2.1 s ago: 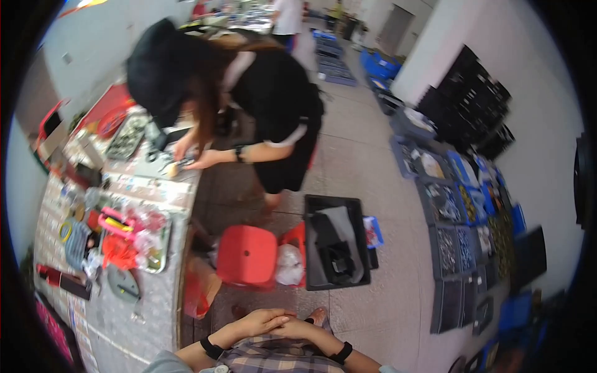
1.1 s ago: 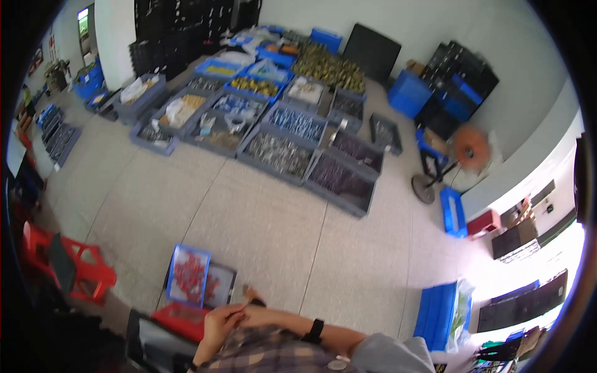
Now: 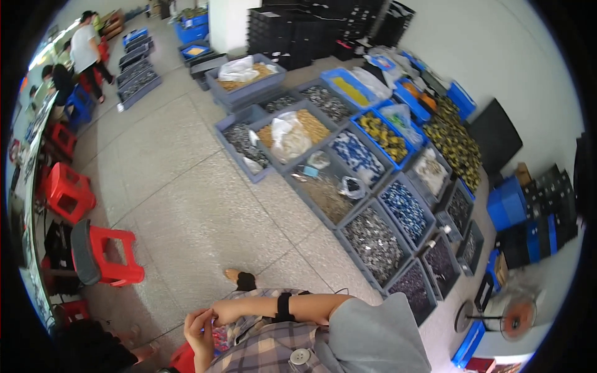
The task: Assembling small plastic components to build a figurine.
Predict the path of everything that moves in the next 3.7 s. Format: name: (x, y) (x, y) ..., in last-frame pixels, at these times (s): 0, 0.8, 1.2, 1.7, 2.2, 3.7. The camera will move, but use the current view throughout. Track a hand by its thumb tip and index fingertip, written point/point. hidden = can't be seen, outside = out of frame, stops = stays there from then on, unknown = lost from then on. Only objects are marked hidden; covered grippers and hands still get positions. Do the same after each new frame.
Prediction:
grey crate of tan parts with white plastic: (245, 79) (245, 79) (245, 79) (245, 79) (245, 79) (258, 89)
left hand: (209, 318)/(210, 312) (103, 214)/(99, 212) (73, 195)/(71, 194) (62, 176)/(62, 175) (90, 144)/(92, 145) (214, 72)/(214, 74)
right hand: (215, 326)/(212, 328) (110, 225)/(112, 225) (80, 207)/(81, 208) (70, 188)/(70, 190) (135, 131)/(137, 132) (230, 91)/(228, 95)

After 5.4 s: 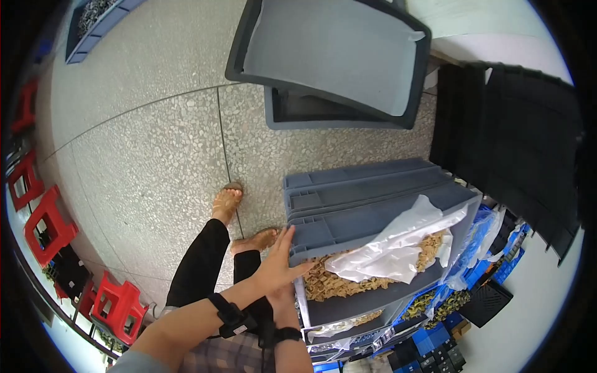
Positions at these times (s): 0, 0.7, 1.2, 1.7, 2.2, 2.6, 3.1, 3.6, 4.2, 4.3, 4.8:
grey crate of tan parts with white plastic: (382, 256) outside hidden hidden hidden hidden hidden hidden hidden hidden hidden
left hand: (307, 267)/(292, 228) outside outside unknown
right hand: (281, 274)/(269, 269) (192, 364)/(188, 353) outside/(134, 372) (94, 358)/(97, 354) (74, 343)/(76, 340) (67, 339)/(70, 337) (70, 342)/(73, 342) (80, 347)/(82, 346) (72, 329)/(73, 329) stops

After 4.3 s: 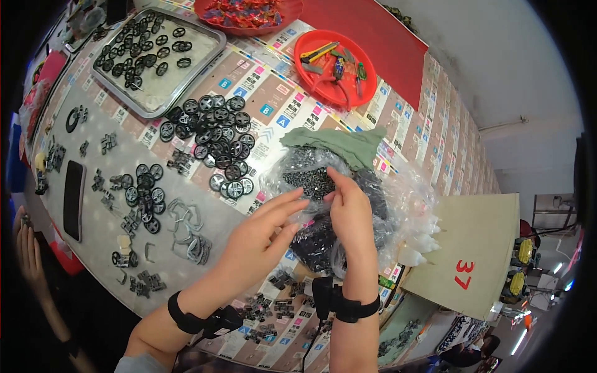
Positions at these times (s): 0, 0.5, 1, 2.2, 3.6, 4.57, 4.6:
clear bag of tiny dark metallic parts: (306, 181) (317, 176) (320, 176) (315, 169) (316, 172) stops
left hand: (297, 228)/(304, 203) (296, 193)/(289, 172) (290, 184)/(293, 150) (284, 182)/(295, 141) (279, 191)/(299, 150) stops
right hand: (343, 194)/(334, 170) (356, 188)/(349, 155) (366, 192)/(370, 152) (320, 197)/(317, 174) (327, 223)/(309, 203) (313, 230)/(299, 200) (313, 230)/(299, 200)

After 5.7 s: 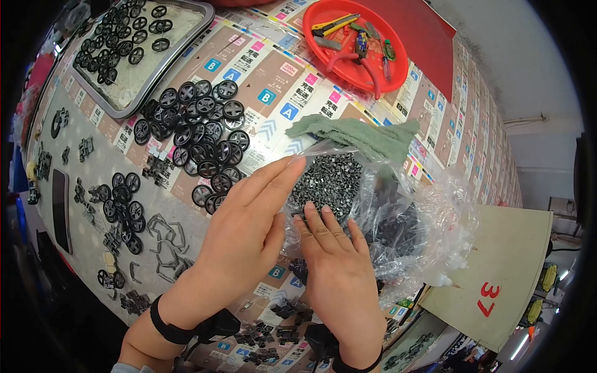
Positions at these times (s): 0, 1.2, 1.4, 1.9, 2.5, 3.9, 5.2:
tiny dark metallic part: hidden hidden hidden hidden (323, 195) (298, 338) (305, 353)
left hand: (271, 215)/(301, 161) (273, 215)/(296, 161) (273, 215)/(296, 162) (273, 214)/(297, 161) (273, 216)/(299, 163) (280, 339)/(294, 325) (291, 361)/(300, 349)
right hand: (318, 255)/(304, 218) (331, 236)/(326, 204) (333, 210)/(333, 199) (321, 195)/(325, 191) (331, 202)/(333, 196) (303, 343)/(309, 336) (303, 361)/(308, 359)

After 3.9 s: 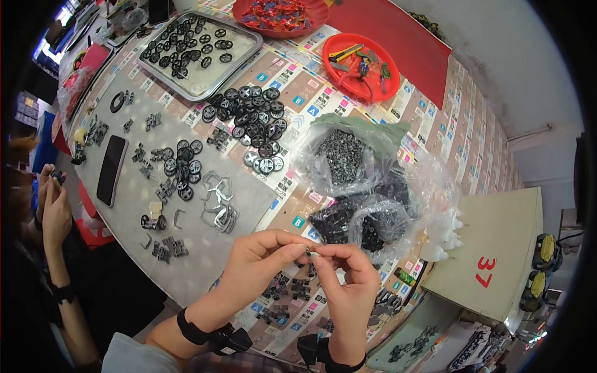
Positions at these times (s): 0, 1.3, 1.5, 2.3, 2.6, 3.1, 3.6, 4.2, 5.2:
tiny dark metallic part: (311, 253) (315, 282) (288, 281) (303, 283) (318, 279) (308, 274) hidden hidden outside
small grey plastic piece: hidden hidden hidden hidden hidden hidden hidden (89, 106) outside
left hand: (298, 247)/(308, 243) (302, 291)/(311, 284) (276, 289)/(286, 281) (293, 290)/(301, 282) (245, 246)/(254, 229) (95, 136)/(98, 138) (98, 123)/(96, 126) (88, 110)/(90, 110) outside
right hand: (314, 260)/(319, 252) (313, 290)/(317, 289) (291, 289)/(292, 285) (306, 291)/(309, 291) (319, 283)/(322, 284) (308, 277)/(309, 278) (289, 277)/(293, 278) (267, 285)/(272, 287) outside

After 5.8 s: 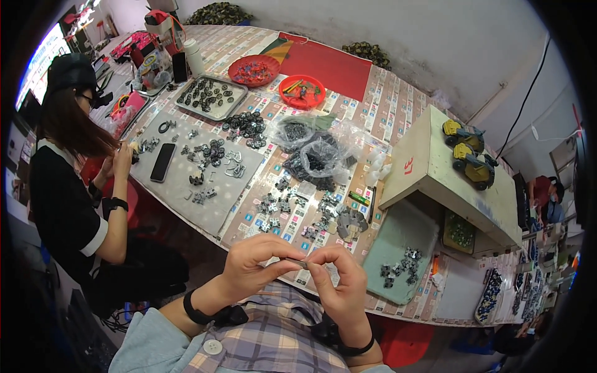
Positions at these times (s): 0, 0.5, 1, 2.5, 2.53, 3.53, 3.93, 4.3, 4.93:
tiny dark metallic part: (306, 263) (307, 261) (316, 257) (310, 269) (310, 269) (301, 264) (299, 267) (294, 269) (294, 284)
small grey plastic piece: (299, 262) (301, 260) (308, 256) hidden hidden (296, 262) (293, 266) (288, 268) (285, 279)
left hand: (298, 268)/(301, 254) (298, 263)/(303, 252) (301, 262)/(307, 250) (308, 271)/(308, 260) (307, 270)/(308, 260) (291, 263)/(296, 256) (288, 269)/(292, 262) (285, 272)/(289, 261) (288, 286)/(275, 269)
right hand: (311, 264)/(314, 260) (312, 263)/(311, 260) (319, 259)/(318, 258) (315, 269)/(315, 264) (314, 269)/(313, 265) (306, 266)/(312, 263) (302, 270)/(307, 266) (301, 272)/(304, 267) (296, 282)/(302, 279)

